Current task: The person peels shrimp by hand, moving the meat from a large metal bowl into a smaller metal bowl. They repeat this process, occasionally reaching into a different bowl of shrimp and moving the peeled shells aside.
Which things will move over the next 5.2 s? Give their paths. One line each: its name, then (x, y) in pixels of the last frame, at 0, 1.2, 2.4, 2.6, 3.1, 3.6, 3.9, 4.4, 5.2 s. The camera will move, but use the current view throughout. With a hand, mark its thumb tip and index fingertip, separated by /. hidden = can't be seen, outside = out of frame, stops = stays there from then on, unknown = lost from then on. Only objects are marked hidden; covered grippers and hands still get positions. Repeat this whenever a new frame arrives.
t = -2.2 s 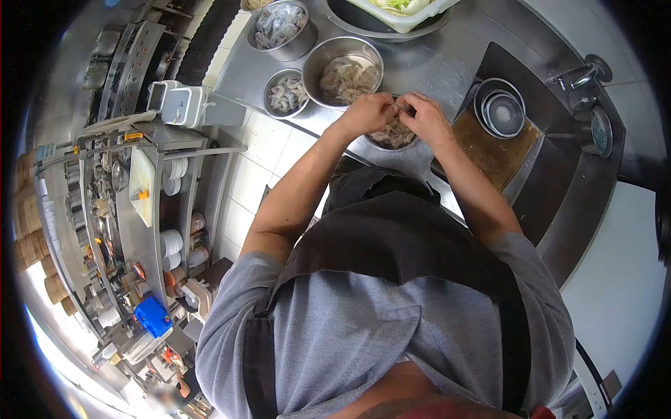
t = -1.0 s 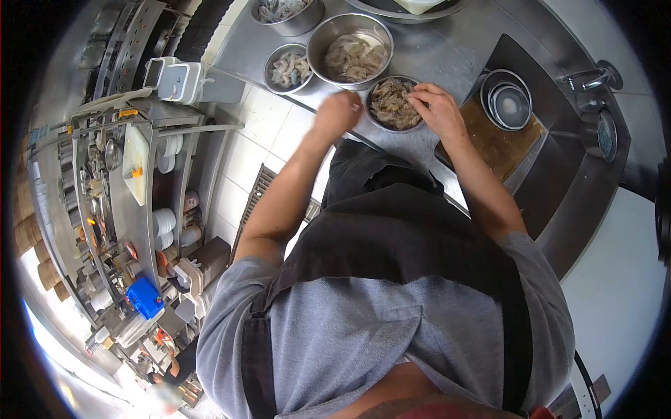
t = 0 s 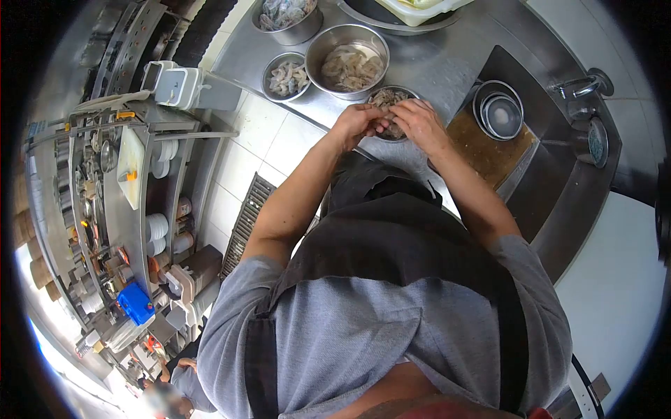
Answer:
raw shrimp: (386, 115) (394, 104) (395, 105) (394, 105) (398, 104) (397, 102) (392, 101) (383, 100) (277, 81)
left hand: (383, 112)/(384, 117) (391, 108)/(388, 113) (387, 107)/(385, 106) (391, 108)/(388, 108) (391, 108)/(387, 110) (392, 108)/(390, 103) (404, 113)/(399, 108) (372, 104)/(369, 105) (276, 77)/(273, 75)
right hand: (397, 120)/(392, 108) (402, 110)/(402, 102) (409, 108)/(404, 101) (403, 110)/(400, 101) (405, 110)/(407, 106) (416, 106)/(418, 103) (406, 114)/(407, 107) (386, 105)/(388, 99) (395, 121)/(393, 109)

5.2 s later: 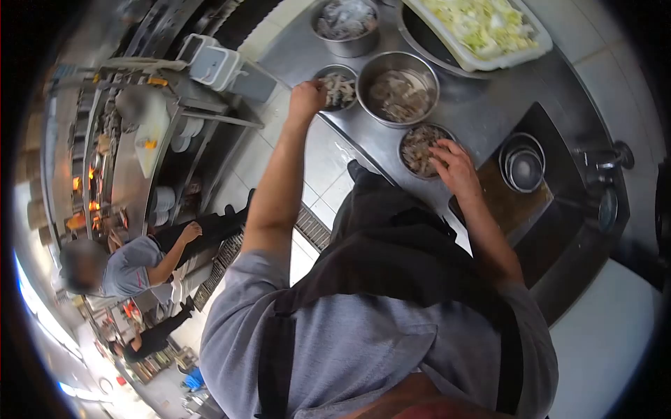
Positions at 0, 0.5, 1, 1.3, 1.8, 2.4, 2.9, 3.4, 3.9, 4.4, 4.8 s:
raw shrimp: hidden hidden (392, 85) (396, 76) (406, 77) (440, 135) (434, 142) (434, 138) (434, 139) (436, 139) (423, 128)
left hand: (326, 88)/(322, 85) (399, 111)/(397, 104) (388, 87)/(382, 82) (390, 70)/(388, 65) (398, 79)/(400, 71) (433, 142)/(438, 129) (431, 143)/(426, 142) (429, 139)/(424, 143) (427, 137)/(423, 139) (430, 140)/(427, 140) (422, 130)/(420, 126)
right hand: (433, 162)/(433, 149) (448, 159)/(447, 143) (454, 155)/(453, 141) (450, 148)/(449, 137) (445, 145)/(444, 135) (445, 141)/(445, 131) (440, 146)/(443, 138) (440, 145)/(439, 135) (441, 145)/(435, 139) (442, 149)/(442, 136) (444, 148)/(446, 141)

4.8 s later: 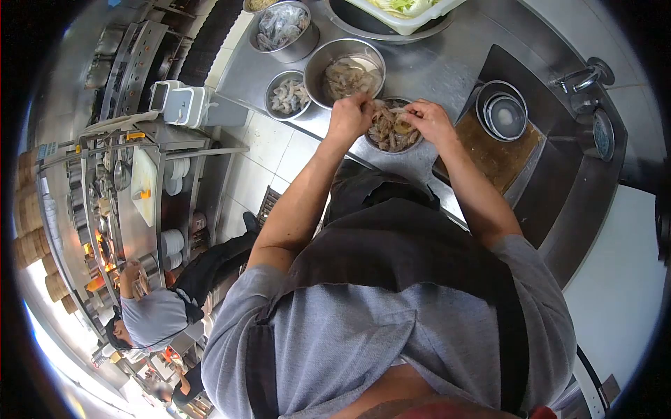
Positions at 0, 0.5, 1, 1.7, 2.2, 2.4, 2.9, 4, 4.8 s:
raw shrimp: (374, 105) (394, 114) (389, 113) (291, 96) hidden hidden hidden hidden hidden
raw shrimp: hidden hidden hidden hidden (397, 116) (397, 116) (384, 114) (388, 114) (380, 115)
left hand: (373, 107)/(372, 104) (393, 117)/(389, 109) (382, 114)/(381, 118) (293, 101)/(290, 98) (391, 122)/(396, 110) (390, 121)/(392, 112) (385, 122)/(386, 117) (381, 119)/(380, 117) (384, 122)/(377, 115)
right hand: (403, 117)/(404, 110) (397, 123)/(397, 114) (394, 122)/(394, 113) (407, 117)/(408, 113) (410, 126)/(410, 122) (412, 123)/(411, 119) (393, 118)/(394, 114) (392, 119)/(390, 109) (401, 118)/(402, 112)

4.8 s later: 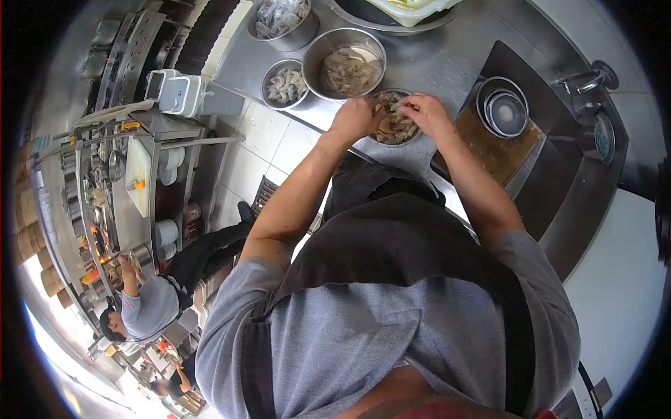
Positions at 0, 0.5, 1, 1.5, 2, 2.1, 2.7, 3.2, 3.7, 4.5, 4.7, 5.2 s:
raw shrimp: (380, 107) (385, 107) (297, 81) hidden hidden hidden hidden hidden hidden hidden hidden hidden
left hand: (383, 114)/(376, 106) (379, 110)/(378, 113) (297, 84)/(293, 85) (355, 106)/(353, 99) (388, 112)/(384, 115) (386, 112)/(383, 115) (391, 117)/(388, 116) (388, 115)/(385, 113) (386, 113)/(381, 110) (391, 113)/(385, 114) (392, 112)/(384, 113) (381, 125)/(378, 126)

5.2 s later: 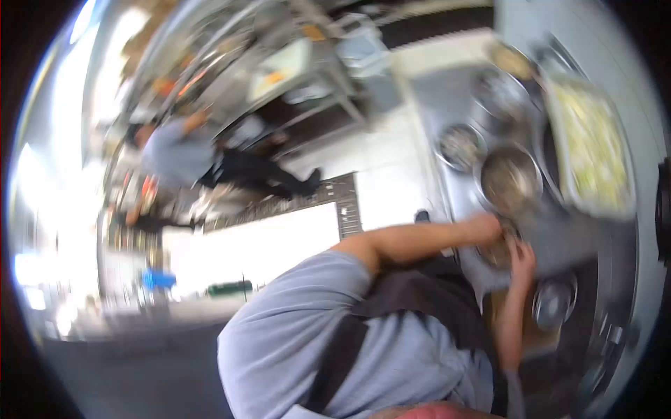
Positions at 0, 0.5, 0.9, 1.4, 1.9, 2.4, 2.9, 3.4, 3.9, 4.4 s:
raw shrimp: (507, 233) (503, 233) (500, 234) (496, 234) (491, 211) hidden hidden hidden hidden hidden
raw shrimp: hidden hidden hidden hidden hidden hidden hidden (518, 200) (518, 237) (517, 243)
left hand: (489, 241)/(486, 239) (502, 242)/(497, 236) (504, 244)/(499, 238) (496, 234)/(492, 231) (490, 210)/(485, 213) (494, 142)/(496, 136) (500, 169)/(496, 166) (512, 205)/(522, 194) (512, 238)/(510, 235) (515, 240)/(511, 239)
right hand: (514, 245)/(515, 242) (500, 241)/(505, 233) (500, 240)/(506, 230) (500, 243)/(504, 239) (504, 246)/(506, 241) (517, 263)/(521, 256) (523, 262)/(527, 256) (526, 233)/(531, 225) (521, 245)/(526, 239) (520, 251)/(523, 242)

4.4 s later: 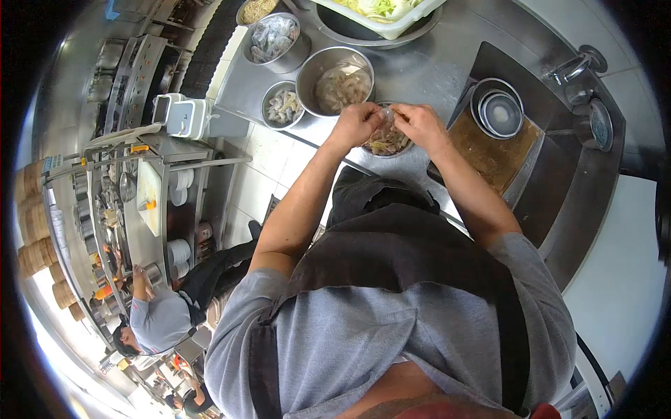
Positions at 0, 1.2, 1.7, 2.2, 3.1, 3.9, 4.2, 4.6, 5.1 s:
raw shrimp: (387, 115) (381, 115) (383, 113) (370, 114) (376, 122) hidden hidden hidden hidden
raw shrimp: hidden hidden hidden hidden hidden hidden hidden (347, 91) (371, 104)
left hand: (381, 115)/(380, 118) (375, 117)/(371, 123) (374, 112)/(370, 114) (369, 120)/(364, 122) (366, 124)/(364, 128) (337, 73)/(338, 70) (358, 81)/(357, 77) (348, 94)/(346, 88) (372, 108)/(369, 111)
right hand: (395, 117)/(392, 108) (400, 125)/(396, 117) (393, 123)/(395, 115) (403, 126)/(405, 118) (387, 128)/(387, 121) (405, 123)/(404, 114) (411, 122)/(409, 112) (394, 106)/(394, 98) (377, 106)/(376, 100)

